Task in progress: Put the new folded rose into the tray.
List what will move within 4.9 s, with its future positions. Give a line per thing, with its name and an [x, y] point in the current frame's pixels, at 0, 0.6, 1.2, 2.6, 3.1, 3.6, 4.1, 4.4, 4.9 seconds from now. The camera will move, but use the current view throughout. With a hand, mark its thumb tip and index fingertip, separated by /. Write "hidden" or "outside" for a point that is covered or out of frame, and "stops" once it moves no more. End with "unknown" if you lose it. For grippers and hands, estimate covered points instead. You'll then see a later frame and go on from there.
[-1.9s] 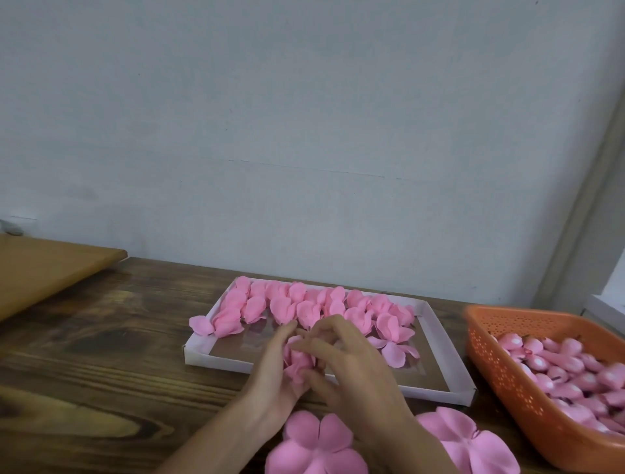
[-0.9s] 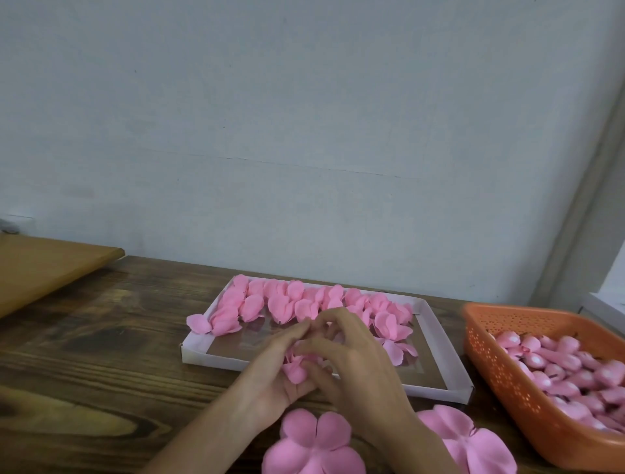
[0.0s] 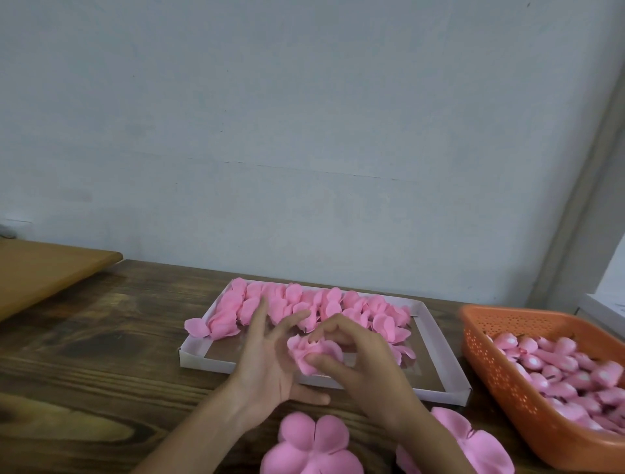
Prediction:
pink folded rose: [312, 355] [312, 350] [299, 338] [281, 341] [277, 340] [275, 337] [269, 332] [274, 339] [252, 329]
left hand: [269, 294]/[319, 312] [331, 375]/[322, 333] [329, 363]/[314, 351] [315, 323]/[314, 331] [319, 327]/[310, 351] [317, 323]/[306, 353] [302, 321]/[293, 337] [301, 335]/[293, 348] [281, 319]/[269, 349]
right hand: [309, 357]/[313, 345] [305, 358]/[307, 341] [314, 344]/[324, 327] [288, 352]/[281, 342] [283, 340]/[277, 354] [283, 346]/[268, 348] [322, 344]/[297, 319] [307, 365]/[275, 337] [299, 428]/[303, 405]

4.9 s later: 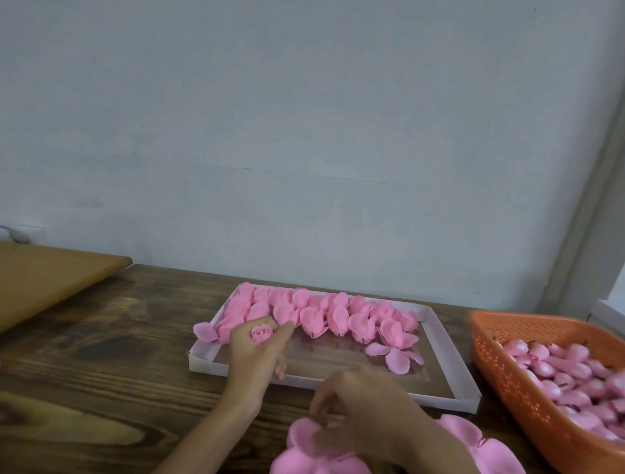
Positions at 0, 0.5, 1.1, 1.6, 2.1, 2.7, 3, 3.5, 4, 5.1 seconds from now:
pink folded rose: [261, 333] [258, 333] [255, 329] [276, 336] [279, 338] [280, 339] [284, 340] [294, 343] [305, 345] [337, 325]
pink five-petal sheet: [317, 454] [318, 450] [317, 427] [321, 372] [318, 374] [318, 371] [315, 372] [318, 379] [321, 377] [332, 350]
left hand: [289, 324]/[278, 354] [283, 324]/[276, 353] [289, 308]/[281, 348] [302, 309]/[321, 311] [303, 309]/[323, 315] [306, 312]/[320, 313] [312, 312]/[321, 317] [325, 316]/[334, 316] [341, 346]/[321, 297] [313, 319]/[315, 300]
right hand: [308, 433]/[312, 410] [316, 426]/[307, 411] [315, 402]/[324, 409] [327, 354]/[331, 366] [323, 352]/[324, 359] [319, 350]/[319, 353] [312, 351]/[315, 351] [303, 363]/[297, 341] [306, 360]/[313, 332] [327, 336]/[341, 311]

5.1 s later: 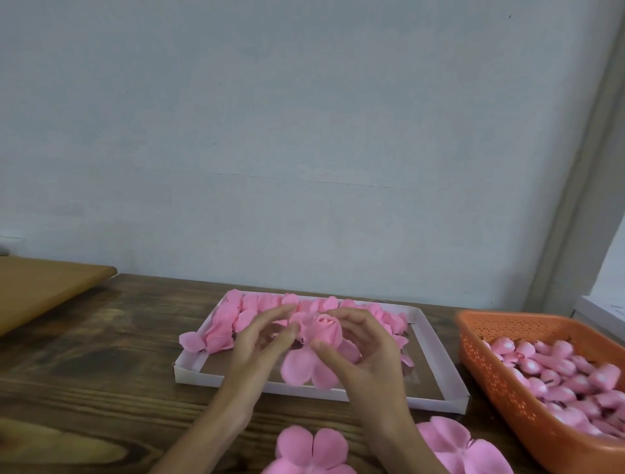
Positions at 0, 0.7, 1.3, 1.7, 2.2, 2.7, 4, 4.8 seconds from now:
pink folded rose: [323, 330] [342, 322] [318, 342] [321, 340] [345, 324] [325, 336] [275, 367] [281, 370]
pink five-petal sheet: [315, 357] [324, 346] [304, 363] [307, 370] [327, 349] [313, 364] [284, 399] [288, 400]
left hand: [299, 326]/[301, 306] [297, 324]/[312, 333] [301, 324]/[296, 325] [305, 332]/[304, 330] [316, 341]/[311, 318] [297, 318]/[303, 336] [261, 323]/[299, 349] [260, 324]/[312, 354]
right hand: [313, 342]/[326, 316] [333, 331]/[345, 302] [307, 356]/[317, 321] [306, 353]/[320, 317] [332, 334]/[341, 306] [317, 350]/[323, 321] [289, 391]/[278, 386] [287, 377]/[287, 374]

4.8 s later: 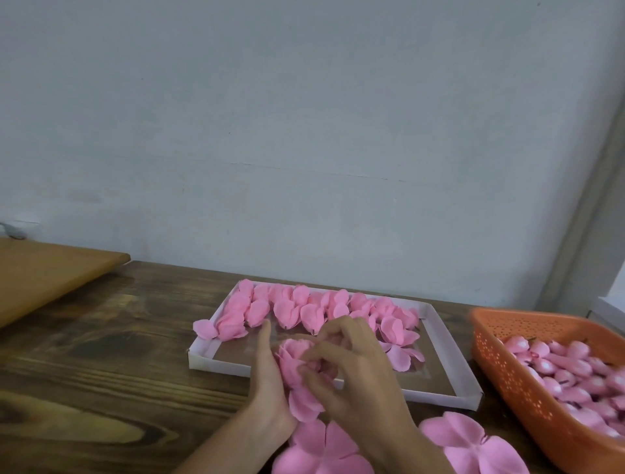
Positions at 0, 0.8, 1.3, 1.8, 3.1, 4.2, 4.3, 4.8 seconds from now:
pink folded rose: [296, 360] [300, 359] [304, 360] [308, 367] [307, 368] [299, 366] [299, 367] [301, 371]
pink five-petal sheet: [303, 390] [307, 391] [310, 392] [311, 399] [310, 401] [299, 396] stops
left hand: [275, 314]/[326, 345] [280, 318]/[316, 334] unknown
right hand: [302, 367]/[302, 364] [317, 364]/[317, 360] [308, 364]/[321, 348] [300, 375]/[308, 359] [337, 370]/[330, 366] [302, 399]/[300, 394] [305, 400]/[303, 394] [305, 418]/[300, 400]

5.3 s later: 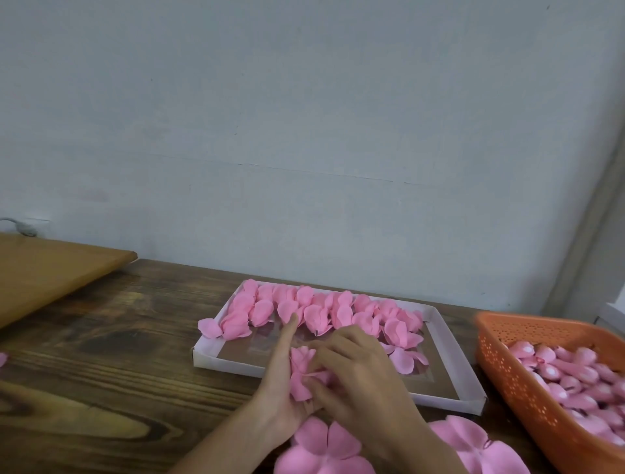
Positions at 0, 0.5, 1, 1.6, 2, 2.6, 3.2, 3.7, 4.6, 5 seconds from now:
pink folded rose: [306, 371] [316, 362] [314, 354] [311, 363] [312, 364] [309, 361] [307, 363] [305, 368] [307, 373] [308, 373]
pink five-petal sheet: [303, 385] [313, 373] [311, 364] [310, 375] [309, 375] [307, 370] [303, 373] [301, 380] stops
left hand: [299, 313]/[328, 347] [336, 363]/[353, 346] [315, 368]/[353, 335] [337, 387]/[353, 337] [321, 358]/[349, 337] [320, 353]/[348, 336] [326, 370]/[347, 344] [331, 378]/[346, 342] [330, 380]/[351, 349] [337, 372]/[348, 356]
right hand: [306, 380]/[314, 378] [319, 363]/[329, 362] [318, 374]/[321, 343] [328, 367]/[332, 356] [346, 376]/[333, 355] [350, 369]/[336, 358] [336, 358]/[340, 363] [339, 369]/[318, 355] [316, 402]/[326, 372] [327, 384]/[326, 373]

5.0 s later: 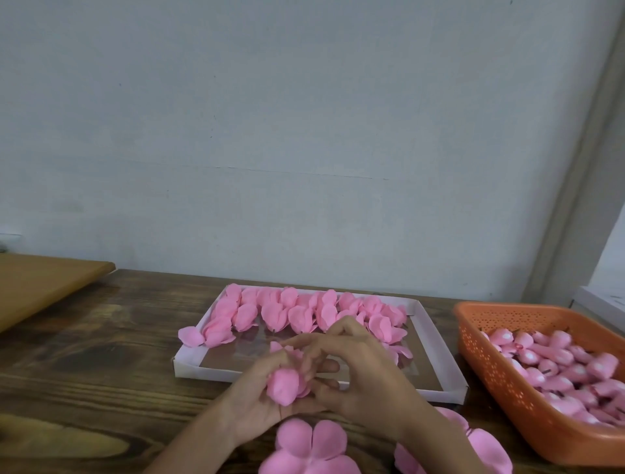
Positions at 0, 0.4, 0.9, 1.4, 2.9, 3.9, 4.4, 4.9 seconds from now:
pink folded rose: [288, 376] [286, 376] [292, 371] [293, 369] [298, 365] [306, 374] [302, 368] [277, 351]
left hand: [317, 373]/[329, 356] [306, 352]/[319, 344] [301, 331]/[323, 340] [319, 406]/[332, 344] [333, 388]/[319, 330] [335, 391]/[311, 304] [333, 388]/[329, 376] [308, 336]/[321, 330]
right hand: [307, 386]/[306, 375] [293, 405]/[288, 364] [294, 386]/[295, 355] [295, 376]/[304, 372] [303, 368]/[296, 354] [306, 383]/[293, 361] [302, 371]/[297, 354] [276, 375]/[280, 340]

